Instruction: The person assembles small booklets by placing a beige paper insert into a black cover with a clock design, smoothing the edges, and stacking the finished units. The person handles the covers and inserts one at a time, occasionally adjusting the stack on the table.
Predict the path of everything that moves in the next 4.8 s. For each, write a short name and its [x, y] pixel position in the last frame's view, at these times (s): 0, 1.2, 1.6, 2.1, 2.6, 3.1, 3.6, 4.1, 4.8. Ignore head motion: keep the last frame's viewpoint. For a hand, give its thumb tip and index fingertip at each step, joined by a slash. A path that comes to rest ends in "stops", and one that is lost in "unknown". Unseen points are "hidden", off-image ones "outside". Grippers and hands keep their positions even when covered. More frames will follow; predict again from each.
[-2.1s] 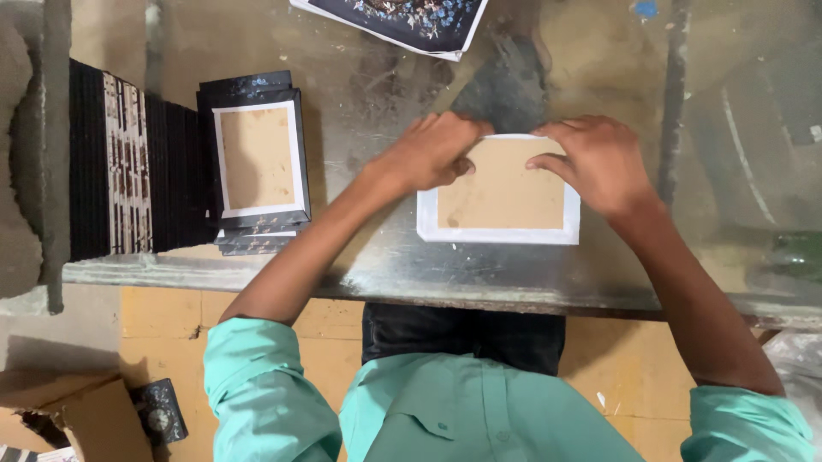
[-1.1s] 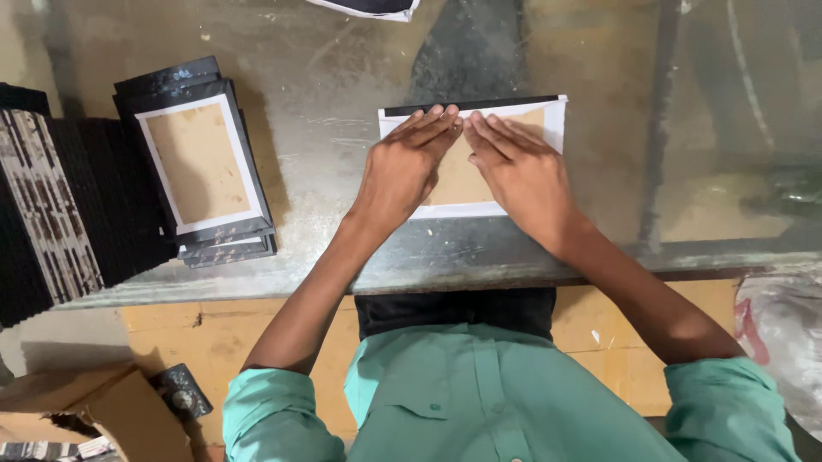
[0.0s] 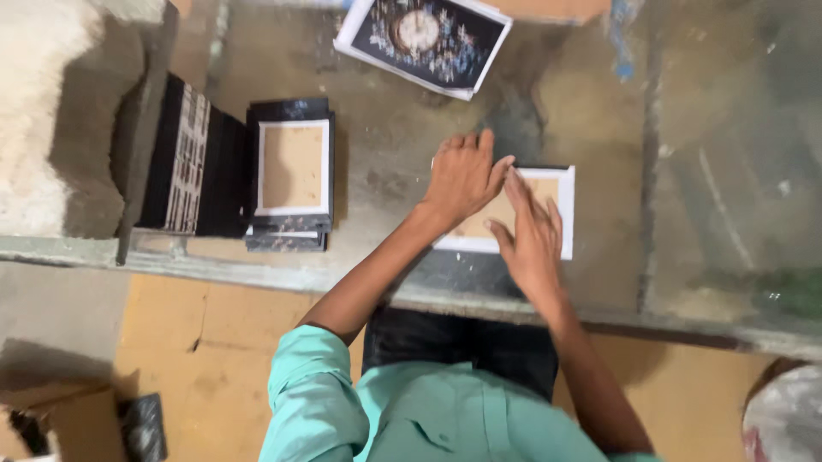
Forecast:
black clock-print cover with beige board: [503, 212] [523, 225] [533, 220] [525, 216] [525, 238] stops
left hand: [505, 166]/[484, 152] [504, 204]/[518, 184] [505, 215]/[527, 195] [506, 224]/[488, 165] [573, 302]/[576, 224] [508, 193]/[556, 167] [451, 174]/[488, 150] [452, 167]/[489, 154] [451, 165]/[486, 154]
right hand: [488, 228]/[511, 182] [555, 206]/[558, 187] [526, 230]/[534, 186] [531, 236]/[585, 189] [575, 297]/[616, 209] [734, 265]/[772, 227] [738, 249]/[786, 230] [730, 247]/[776, 227] [725, 251]/[772, 232]

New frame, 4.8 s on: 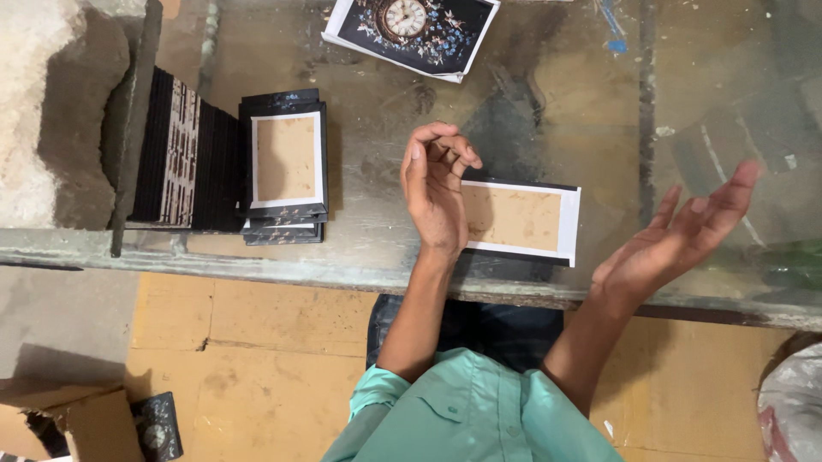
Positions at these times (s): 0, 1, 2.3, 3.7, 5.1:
black clock-print cover with beige board: [509, 218] [509, 218] [535, 218] [515, 225] [495, 242]
left hand: [416, 144]/[449, 131] [411, 135]/[429, 116] [510, 180]/[516, 163] [500, 203]/[508, 158] unknown
right hand: [695, 202]/[741, 179] [378, 429]/[345, 362] [556, 200]/[565, 173] [537, 190]/[544, 179] [499, 220]/[586, 170]

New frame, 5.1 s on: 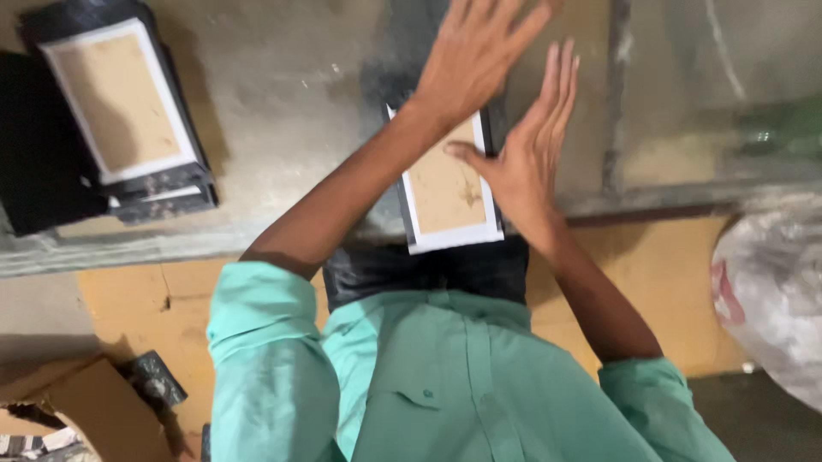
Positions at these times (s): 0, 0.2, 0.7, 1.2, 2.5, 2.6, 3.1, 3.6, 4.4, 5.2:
black clock-print cover with beige board: [446, 173] [447, 171] [582, 36] [525, 138] [461, 182] [457, 183] [449, 175] [453, 189] [426, 157] [123, 101]
right hand: [447, 142]/[558, 56] [442, 182]/[548, 92] [561, 161]/[659, 117] [625, 105]/[585, 122] [498, 127]/[499, 115] [494, 135]/[499, 118] [465, 174]/[466, 129] [461, 181]/[548, 115] [457, 204]/[559, 133] [514, 156]/[570, 122]

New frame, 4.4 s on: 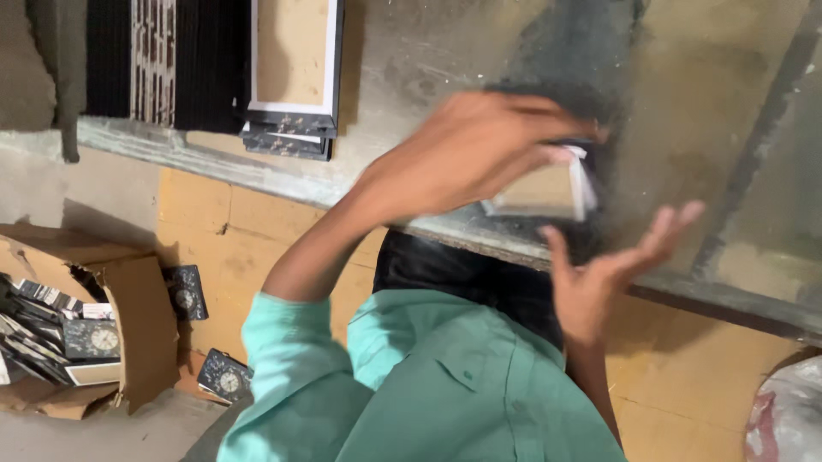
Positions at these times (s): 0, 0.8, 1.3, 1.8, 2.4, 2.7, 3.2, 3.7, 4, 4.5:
black clock-print cover with beige board: [542, 180] [305, 53] stops
black clock-print cover with beige board: hidden hidden [633, 155] [568, 230] [594, 174] [596, 188] [618, 181] [612, 199] [599, 197] [603, 195]
right hand: [536, 234]/[664, 203] [607, 210]/[676, 198] [595, 244]/[624, 187] [614, 219]/[610, 188] [579, 204]/[632, 144] [588, 219]/[690, 155] [618, 231]/[623, 203] [624, 184]/[639, 154] [588, 203]/[605, 164] [555, 225]/[663, 158]

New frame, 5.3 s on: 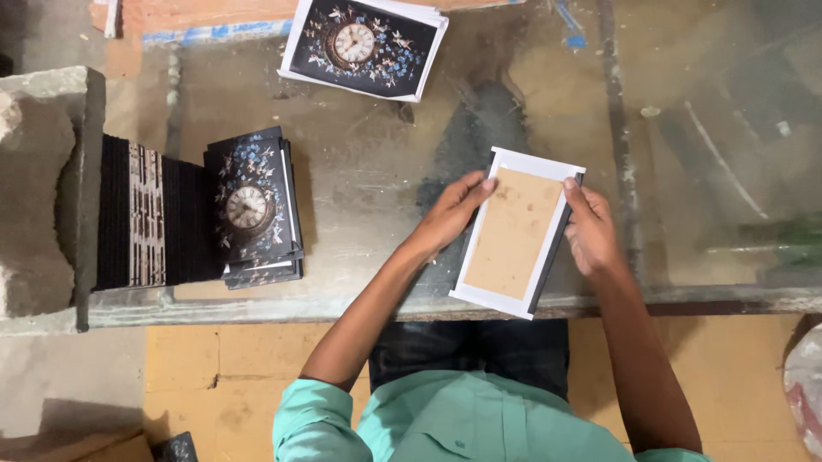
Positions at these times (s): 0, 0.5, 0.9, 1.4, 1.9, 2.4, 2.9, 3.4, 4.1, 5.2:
black clock-print cover with beige board: [516, 232] [504, 240] [502, 241] [500, 246] [489, 250] [485, 250] [491, 245] [486, 256] [489, 271] [559, 222]
left hand: [491, 181]/[504, 189] [485, 167]/[503, 181] [477, 160]/[498, 181] [483, 167]/[489, 177] [472, 203]/[489, 150] [481, 208]/[490, 189] [526, 149]/[555, 113] [516, 166]/[553, 130] [557, 179]/[591, 151] [504, 264]/[508, 230]
right hand: [572, 180]/[545, 185] [589, 169]/[550, 172] [557, 179]/[544, 182] [544, 184]/[540, 178] [520, 194]/[522, 183] [493, 227]/[490, 182] [487, 260]/[536, 186] [482, 264]/[553, 192] [484, 275]/[522, 225] [603, 234]/[626, 192]

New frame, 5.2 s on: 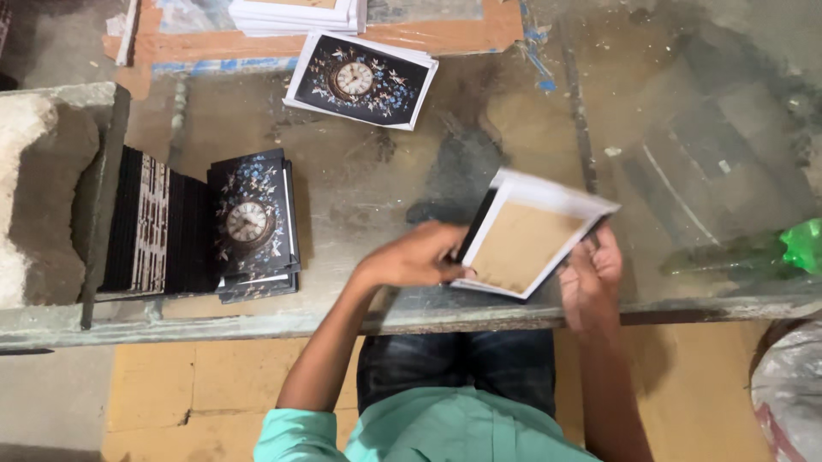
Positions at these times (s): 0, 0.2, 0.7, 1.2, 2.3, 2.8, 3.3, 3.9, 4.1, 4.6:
black clock-print cover with beige board: [529, 237] [498, 252] [500, 255] [493, 257] [467, 269] [468, 259] [460, 262] [449, 247] [326, 165] [259, 189]
left hand: [481, 273]/[485, 244] [489, 240]/[492, 227] [475, 213]/[493, 218] [457, 203]/[475, 212] [456, 254]/[470, 223] unknown
right hand: [567, 248]/[586, 213] [552, 236]/[548, 215] [559, 218]/[542, 219] [533, 222]/[530, 213] [487, 245]/[490, 217] [475, 264]/[482, 232] [465, 259]/[550, 201] [458, 294]/[533, 230] [497, 258]/[573, 227] [493, 267]/[553, 228]

